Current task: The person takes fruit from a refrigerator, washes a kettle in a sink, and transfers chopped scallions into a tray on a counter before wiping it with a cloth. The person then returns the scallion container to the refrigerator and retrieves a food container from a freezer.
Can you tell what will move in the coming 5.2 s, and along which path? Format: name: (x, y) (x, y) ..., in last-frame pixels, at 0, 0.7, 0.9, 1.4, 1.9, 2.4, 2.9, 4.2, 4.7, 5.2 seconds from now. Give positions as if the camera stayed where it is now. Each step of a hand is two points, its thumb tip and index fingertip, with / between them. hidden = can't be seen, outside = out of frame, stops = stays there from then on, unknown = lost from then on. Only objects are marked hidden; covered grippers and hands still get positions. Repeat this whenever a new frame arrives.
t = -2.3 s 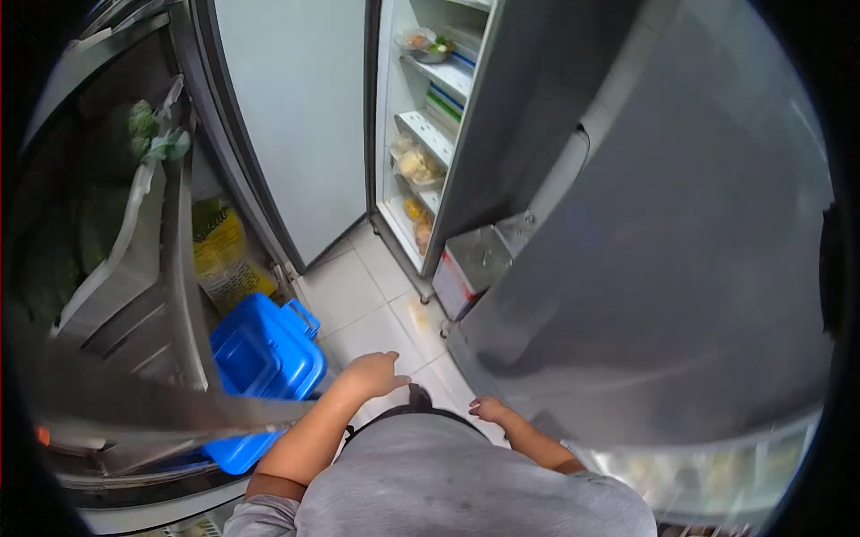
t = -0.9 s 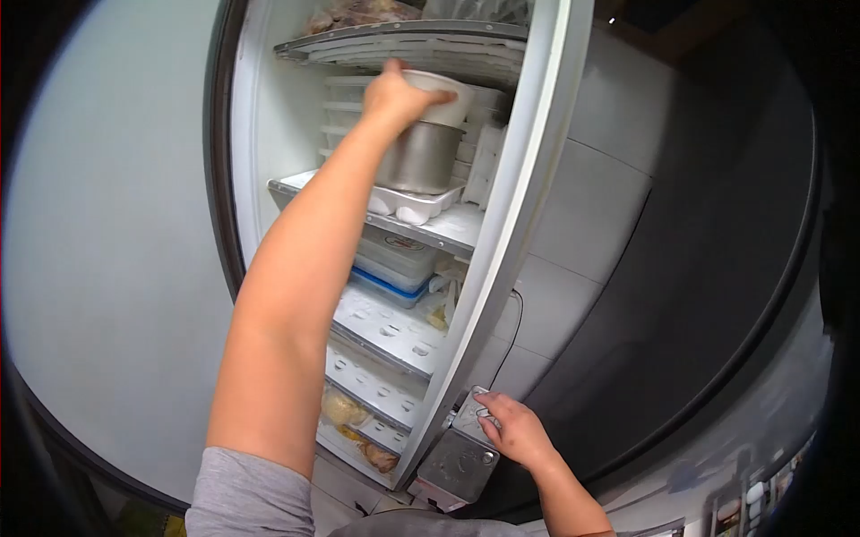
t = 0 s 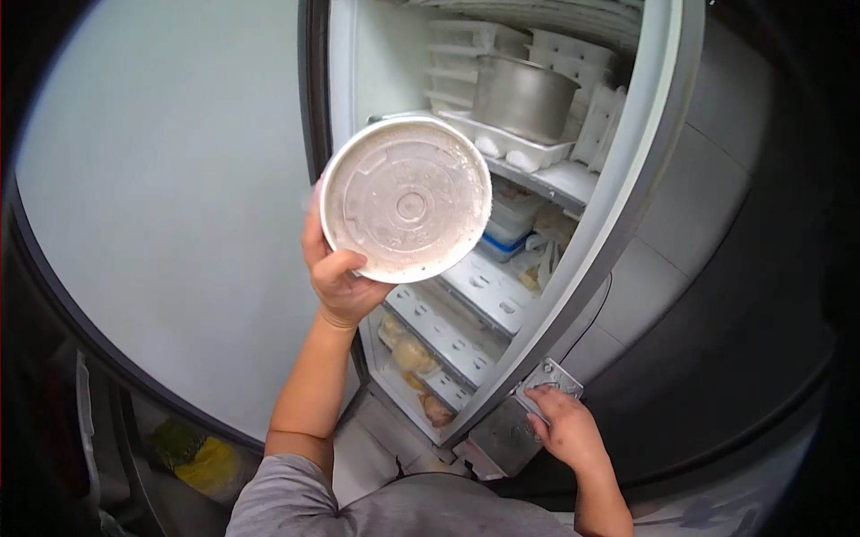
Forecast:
white paper tub of minced meat: (403, 204) (442, 439) (453, 452) (463, 445) (454, 447) (452, 445) (424, 430) (507, 280) stops
translucent round plastic lid: (407, 200) (455, 442) (468, 453) (507, 476) (495, 474) (459, 447) (424, 425) (502, 253) stops
steel bowl with bagged food: (521, 99) (521, 99) (521, 99) (521, 99) (521, 99) (521, 99) (521, 99) (521, 99) (520, 103) (513, 82)
left hand: (427, 254)/(364, 241) (420, 454)/(436, 412) (436, 467)/(468, 400) (435, 475)/(463, 411) (427, 479)/(447, 407) (410, 422)/(442, 408) (397, 420)/(408, 393) (446, 197)/(443, 166) (500, 89)/(484, 56) (483, 100)/(458, 60)
right hand: (532, 414)/(531, 391) (471, 415)/(471, 397) (473, 406)/(468, 406) (542, 458)/(548, 452) (533, 473)/(535, 460) (467, 395)/(470, 398) (443, 409)/(448, 391) (460, 368)/(466, 357) (447, 357)/(453, 348) (441, 345)/(446, 334)

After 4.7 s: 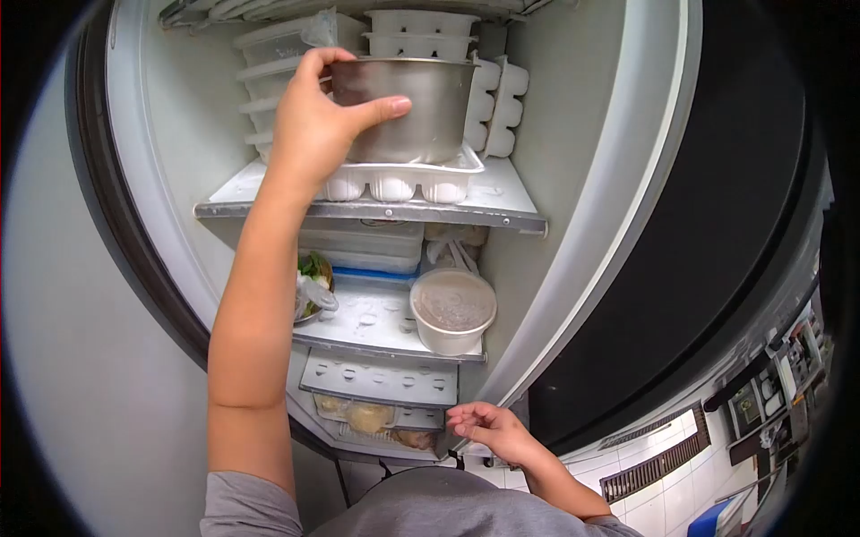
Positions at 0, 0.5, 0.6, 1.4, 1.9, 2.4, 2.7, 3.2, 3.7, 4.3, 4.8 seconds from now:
white paper tub of minced meat: (453, 314) (453, 314) (453, 314) (454, 315) (386, 358) (243, 159) (271, 176) hidden hidden hidden hidden
translucent round plastic lid: (453, 301) (453, 301) (453, 301) (453, 304) (387, 356) (242, 129) (263, 144) hidden hidden hidden hidden
steel bowl with bagged food: (403, 110) (405, 85) (403, 95) (397, 113) (397, 113) (397, 113) hidden hidden hidden hidden hidden
left hand: (400, 102)/(353, 58) (395, 128)/(336, 72) (389, 120)/(335, 67) (383, 341)/(365, 305) (420, 398)/(336, 381) (269, 161)/(177, 135) (415, 378)/(412, 361) (481, 456)/(479, 432) (521, 467)/(522, 448) (669, 453)/(669, 449) (670, 501)/(665, 500)
right hand: (459, 425)/(451, 411) (446, 420)/(436, 405) (445, 420)/(435, 406) (447, 354)/(463, 326) (423, 410)/(437, 392) (434, 431)/(427, 404) (487, 447)/(487, 432) (527, 471)/(528, 463) (557, 484)/(558, 481) (615, 511)/(613, 512) (649, 526)/(646, 527)

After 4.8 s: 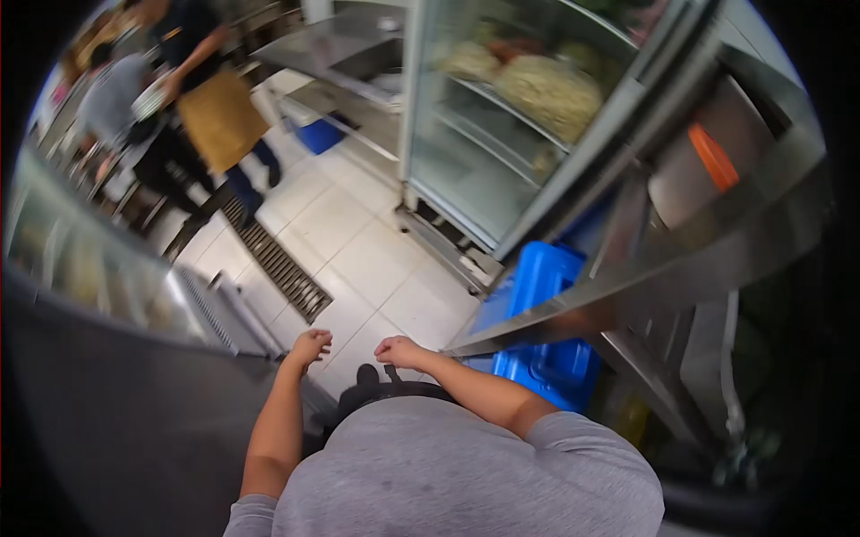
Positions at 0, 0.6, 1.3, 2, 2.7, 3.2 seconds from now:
freezer door with dark seal: hidden hidden outside (667, 532) hidden hidden
left hand: (330, 333)/(329, 333) (325, 334)/(324, 336) (382, 338)/(377, 336) (271, 306)/(270, 310) (239, 287)/(235, 297) (220, 275)/(219, 286)
right hand: (379, 357)/(380, 354) (524, 504)/(531, 502) (651, 488)/(660, 490) (417, 344)/(421, 345) (403, 221)/(410, 227) (275, 160)/(276, 162)

